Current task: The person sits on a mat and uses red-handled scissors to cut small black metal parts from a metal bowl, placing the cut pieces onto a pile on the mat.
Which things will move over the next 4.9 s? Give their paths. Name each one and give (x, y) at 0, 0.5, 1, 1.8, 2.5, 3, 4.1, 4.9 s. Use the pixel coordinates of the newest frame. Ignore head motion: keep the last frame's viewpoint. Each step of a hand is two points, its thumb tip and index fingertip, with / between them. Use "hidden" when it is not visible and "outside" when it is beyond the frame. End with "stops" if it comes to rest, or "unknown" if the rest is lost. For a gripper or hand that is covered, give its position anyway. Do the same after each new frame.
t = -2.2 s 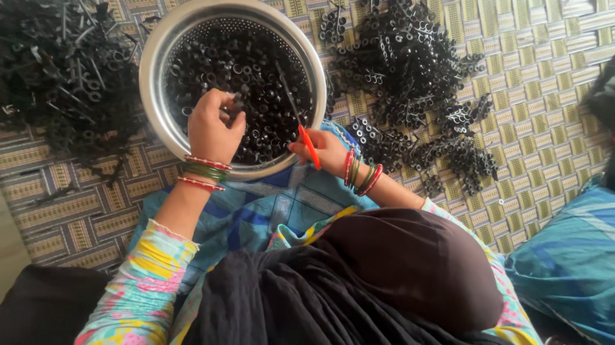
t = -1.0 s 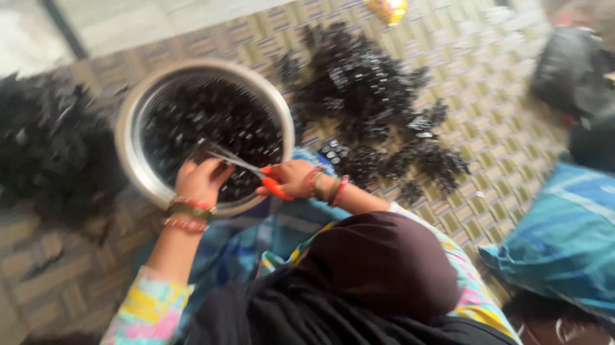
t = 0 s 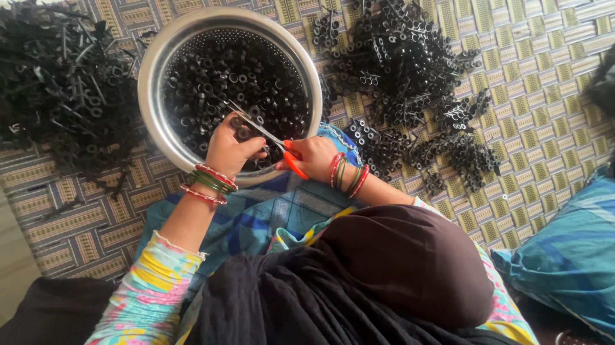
red-handled scissors: (275, 140) (283, 141) (279, 147) (270, 143) (335, 109) (339, 100) (269, 89) (267, 53)
small sprig of black rings: (242, 128) (240, 131) (248, 125) (251, 137) hidden hidden hidden hidden
left hand: (262, 138)/(256, 127) (254, 142)/(256, 135) (257, 131)/(252, 128) (258, 153)/(252, 134) (299, 148)/(303, 123) (233, 105)/(203, 50) (227, 143)/(196, 67) (240, 110)/(216, 37)
right hand: (277, 165)/(294, 158) (284, 161)/(303, 166) (282, 171)/(299, 167) (274, 166)/(286, 172) (327, 124)/(320, 143) (306, 127)/(304, 121) (263, 118)/(263, 88) (254, 87)/(248, 56)

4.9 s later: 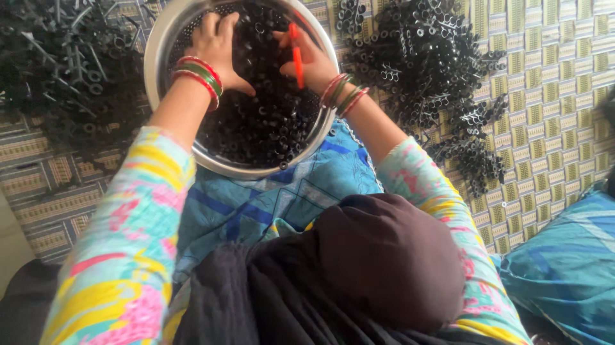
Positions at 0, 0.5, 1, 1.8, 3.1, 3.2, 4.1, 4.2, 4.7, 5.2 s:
red-handled scissors: (294, 34) (320, 99) (317, 50) (474, 135) (435, 68) (423, 70) (345, 58) (320, 59) (451, 213) (416, 133)
bunch of black ring sprigs: hidden hidden hidden hidden (395, 65) (383, 72) (296, 66) (262, 72) (240, 70) (240, 70)
left hand: (256, 92)/(237, 8) (262, 167)/(255, 102) (227, 96)/(219, 36) (257, 79)/(252, 54) (352, 96)/(391, 34) (356, 100)/(387, 33) (303, 116)/(289, 33) (269, 122)/(239, 30) (358, 138)/(377, 60) (358, 158)/(392, 100)
right hand: (275, 70)/(272, 35) (305, 129)/(306, 98) (277, 90)/(279, 58) (466, 118)/(490, 113) (417, 60)/(432, 37) (398, 73)/(416, 44) (326, 100)/(334, 50) (307, 103)/(309, 59) (444, 197)/(467, 196) (399, 124)/(417, 109)

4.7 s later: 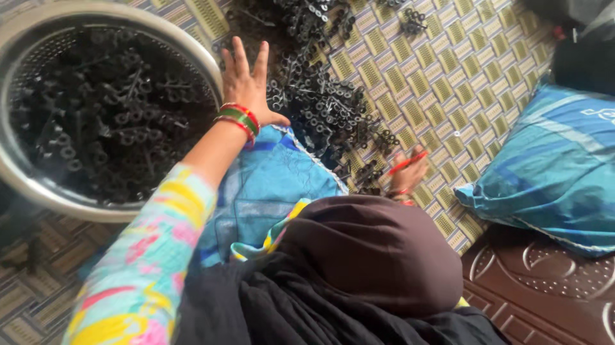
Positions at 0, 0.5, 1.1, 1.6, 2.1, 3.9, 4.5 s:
red-handled scissors: (413, 159) (344, 96) (284, 11) (232, 27) (107, 79) (278, 22) (166, 124)
bunch of black ring sprigs: (327, 110) (315, 108) (226, 85) (64, 162) (64, 162) hidden hidden
small sprig of black rings: hidden hidden hidden hidden hidden (116, 122) (96, 115)
left hand: (288, 125)/(267, 39) (301, 143)/(308, 73) (237, 106)/(220, 25) (93, 131)/(66, 69) (207, 183)/(195, 177) (137, 122)/(130, 117) (119, 122)/(99, 109)
right hand: (401, 147)/(422, 137) (323, 94)/(335, 72) (262, 46)/(259, 14) (212, 50)/(208, 41) (142, 143)/(117, 109) (256, 55)/(260, 48) (178, 152)/(204, 142)

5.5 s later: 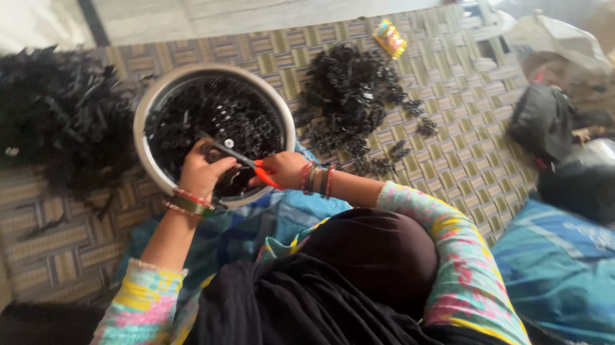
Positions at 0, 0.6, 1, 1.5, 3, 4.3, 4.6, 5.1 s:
red-handled scissors: (248, 162) (259, 157) (254, 164) (255, 164) (262, 155) (259, 161) (267, 157) (259, 167)
small sprig of black rings: (215, 152) (220, 150) (224, 153) (233, 155) hidden hidden hidden hidden
small sprig of black rings: hidden hidden hidden hidden (203, 136) (234, 159) (223, 154) (226, 153)
left hand: (233, 161)/(226, 152) (224, 152)/(221, 147) (229, 147)/(225, 145) (240, 157)/(237, 151) (211, 133)/(207, 130) (249, 168)/(249, 159) (230, 156)/(230, 150) (236, 153)/(232, 151)
right hand: (250, 183)/(264, 178) (258, 165)/(275, 186) (260, 182)/(275, 184) (261, 178)/(275, 190) (259, 172)/(273, 175) (262, 184)/(282, 178) (265, 169)/(280, 184) (263, 187)/(283, 187)

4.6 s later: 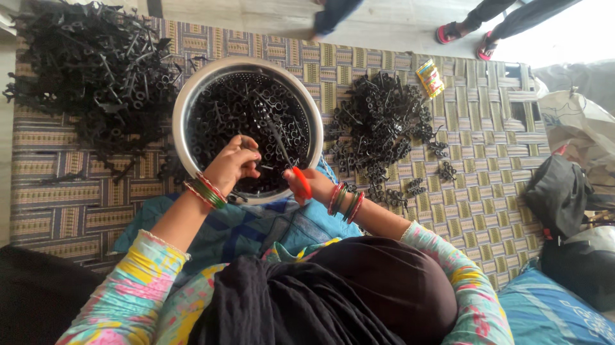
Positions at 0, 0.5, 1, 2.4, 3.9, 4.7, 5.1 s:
red-handled scissors: (289, 163) (280, 170) (281, 171) (288, 161) (285, 168) (280, 174) (281, 174)
small sprig of black rings: (250, 149) (253, 150) (260, 157) hidden hidden hidden hidden
small sprig of black rings: hidden hidden hidden (228, 128) (257, 157) stops
left hand: (257, 153)/(258, 147) (263, 151)/(259, 149) (269, 161)/(266, 154) (234, 139)/(231, 112) (270, 167)/(269, 158) (256, 152)/(254, 148) (262, 159)/(258, 155)
right hand: (284, 174)/(294, 192) (279, 191)/(297, 196) (283, 188)/(294, 199) (286, 180)/(290, 192) (282, 192)/(300, 189) stops

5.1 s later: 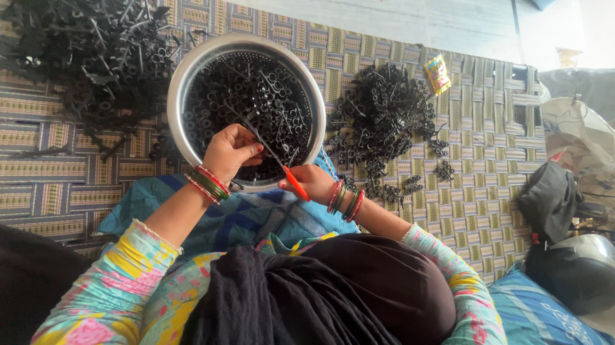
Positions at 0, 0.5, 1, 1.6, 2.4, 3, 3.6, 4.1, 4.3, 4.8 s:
red-handled scissors: (279, 162) (281, 159) (292, 150) (291, 151) (279, 152) (279, 158) (282, 158) (273, 163) stops
small sprig of black rings: (255, 140) (262, 152) hidden hidden hidden hidden hidden hidden hidden hidden
small sprig of black rings: hidden hidden hidden (216, 109) (245, 130) (252, 144) (247, 143) (247, 140) (249, 141) (254, 148)
left hand: (260, 144)/(257, 140) (264, 155)/(261, 150) (163, 59)/(189, 67) (224, 115)/(212, 103) (259, 138)/(258, 131) (265, 153)/(262, 144) (255, 153)/(259, 147) (254, 143)/(250, 138) (259, 148)/(252, 143) (265, 159)/(261, 148)
right hand: (280, 183)/(293, 190) (283, 176)/(288, 190) (287, 165)/(294, 183) (286, 166)/(294, 184) (276, 180)/(293, 165) (276, 184)/(293, 178) (279, 176)/(293, 185) (277, 185)/(290, 189) stops

